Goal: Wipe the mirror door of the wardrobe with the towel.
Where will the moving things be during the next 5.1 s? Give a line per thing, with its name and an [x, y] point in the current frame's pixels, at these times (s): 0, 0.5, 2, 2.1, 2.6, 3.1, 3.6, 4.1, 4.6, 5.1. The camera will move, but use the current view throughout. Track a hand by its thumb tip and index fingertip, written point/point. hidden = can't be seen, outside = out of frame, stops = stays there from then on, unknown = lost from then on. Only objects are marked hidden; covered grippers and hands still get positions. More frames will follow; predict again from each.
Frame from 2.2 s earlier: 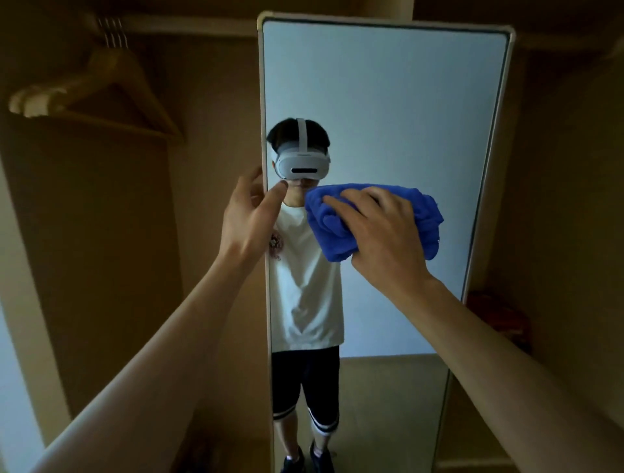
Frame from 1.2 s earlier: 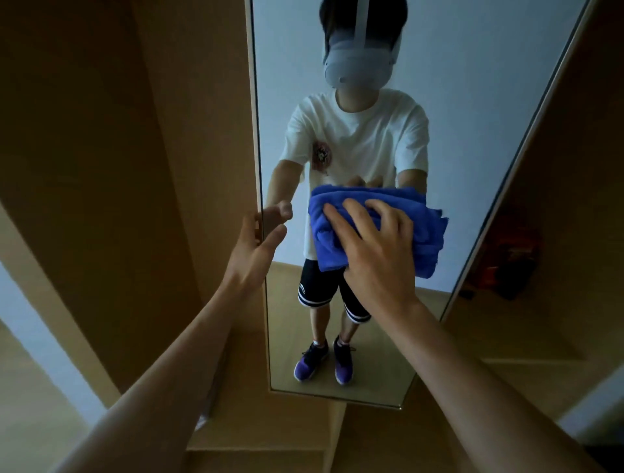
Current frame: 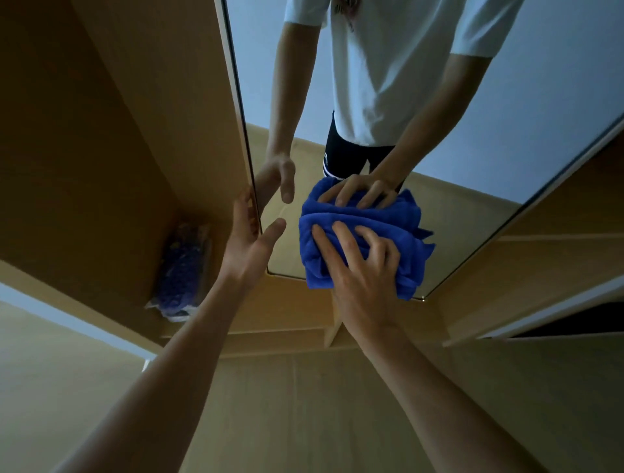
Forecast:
blue towel: [364, 254] [349, 299] hidden hidden hidden hidden hidden hidden hidden hidden
left hand: [284, 221]/[260, 185] [281, 237]/[261, 207] unknown
right hand: [336, 254]/[325, 224] [331, 299]/[320, 278] unknown

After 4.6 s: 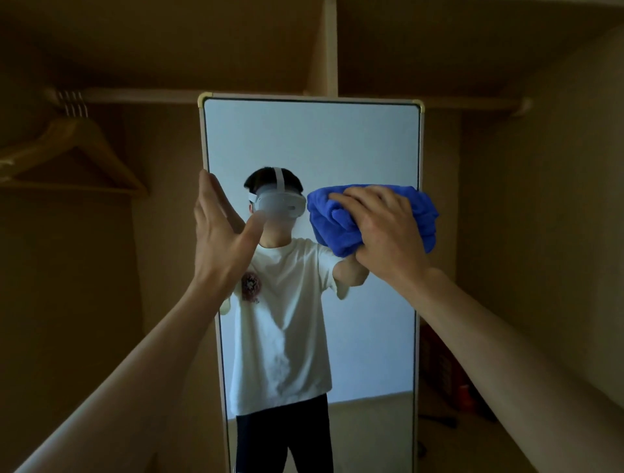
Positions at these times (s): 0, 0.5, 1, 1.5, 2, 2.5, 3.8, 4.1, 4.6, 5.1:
blue towel: [372, 218] [377, 244] [382, 294] [378, 356] [377, 458] outside outside outside [414, 334] [416, 173]
left hand: [261, 212]/[202, 170] [283, 237]/[231, 193] [341, 333]/[336, 273] [353, 391]/[338, 339] outside/[338, 443] outside outside outside/[373, 452] [383, 362]/[383, 315] [383, 201]/[393, 152]
right hand: [353, 229]/[337, 202] [360, 252]/[341, 224] [357, 306]/[347, 274] [366, 369]/[354, 329] [365, 469]/[354, 434] outside outside outside/[388, 450] [425, 344]/[406, 305] [418, 197]/[421, 146]

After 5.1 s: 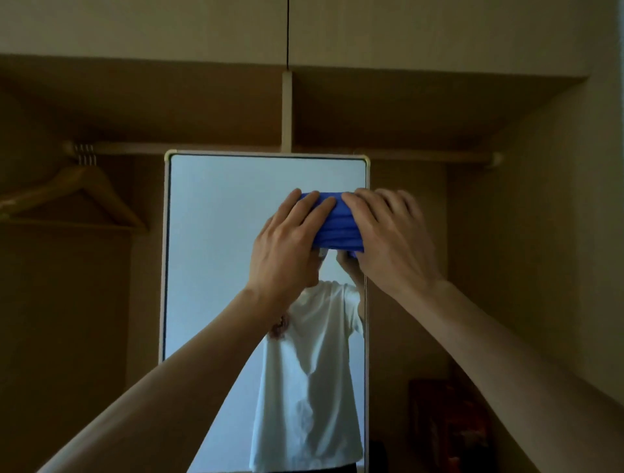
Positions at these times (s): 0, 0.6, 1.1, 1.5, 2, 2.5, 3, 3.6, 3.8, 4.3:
blue towel: [349, 221] [351, 177] [344, 194] [344, 233] [344, 314] [343, 420] outside outside outside outside
left hand: [318, 246]/[325, 202] [327, 191]/[336, 148] [328, 211]/[335, 173] [323, 255]/[331, 217] [318, 330]/[328, 296] [321, 438]/[325, 395] outside outside outside outside
right hand: [355, 244]/[352, 197] [357, 193]/[348, 153] [349, 214]/[348, 174] [349, 254]/[348, 216] [351, 334]/[348, 292] [351, 440]/[345, 392] outside outside outside outside

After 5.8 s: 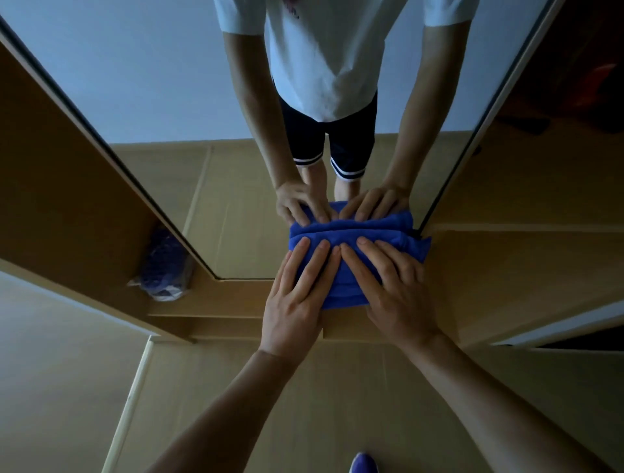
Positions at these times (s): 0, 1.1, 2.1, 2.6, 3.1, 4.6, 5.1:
blue towel: [355, 268] [375, 306] hidden hidden hidden hidden hidden
left hand: [320, 285]/[329, 249] [351, 318]/[377, 274] unknown
right hand: [359, 271]/[352, 244] [364, 329]/[363, 278] unknown

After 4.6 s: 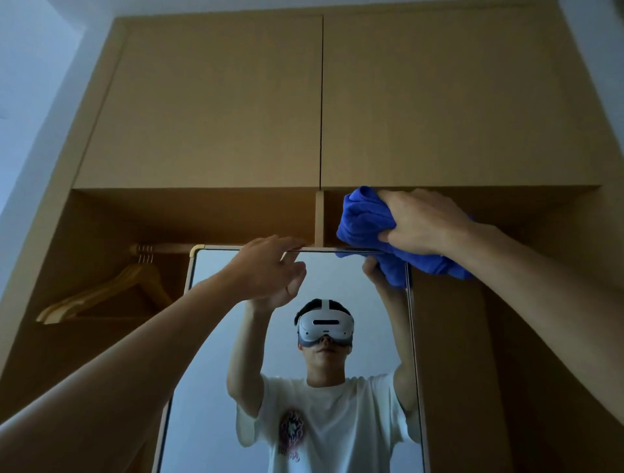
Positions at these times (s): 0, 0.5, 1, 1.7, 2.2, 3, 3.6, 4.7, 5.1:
blue towel: [392, 232] [378, 233] [356, 238] [368, 240] [329, 239] [241, 238] [204, 233] [197, 226] [179, 240]
left hand: [302, 258]/[303, 238] [255, 246]/[261, 239] [252, 251]/[263, 238] [240, 249]/[253, 237] [233, 246]/[240, 238] [198, 271]/[199, 248] [191, 281]/[199, 250] [116, 240]/[182, 255] [169, 241]/[179, 250]
right hand: [382, 230]/[377, 206] [371, 233]/[370, 221] [345, 234]/[348, 224] [360, 235]/[360, 229] [316, 235]/[314, 218] [236, 234]/[232, 214] [199, 230]/[196, 217] [198, 223]/[166, 231] [181, 218]/[160, 209]

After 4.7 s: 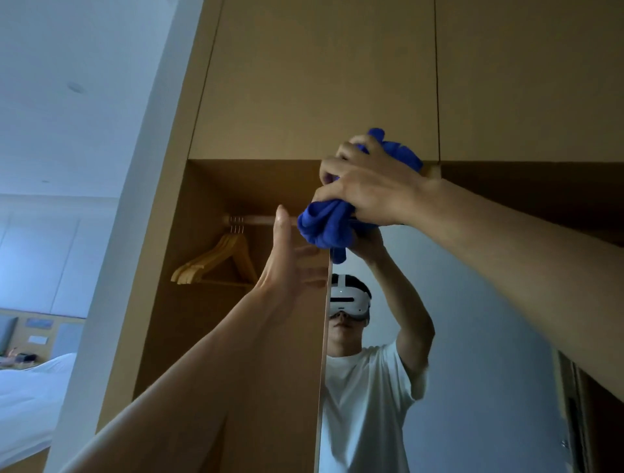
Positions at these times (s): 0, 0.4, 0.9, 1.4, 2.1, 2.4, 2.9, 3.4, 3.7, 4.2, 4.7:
blue towel: [349, 197] [324, 210] [319, 202] [313, 209] [312, 237] [306, 265] [305, 275] [299, 343] [300, 344] [301, 376] outside
left hand: [279, 208]/[326, 226] [322, 211]/[316, 221] [333, 220]/[323, 207] [326, 209]/[309, 215] [326, 239]/[320, 254] [325, 275]/[324, 298] [318, 281]/[321, 289] [325, 357]/[325, 353] [331, 368]/[321, 344] [331, 412]/[315, 379] outside
right hand: [350, 194]/[317, 201] [329, 189]/[308, 179] [330, 204]/[319, 138] [357, 221]/[354, 233] [359, 229]/[346, 231] [361, 227]/[336, 207] [353, 272]/[334, 236] [336, 327]/[313, 296] [344, 324]/[317, 288] [347, 357]/[319, 329] [343, 416]/[315, 392]

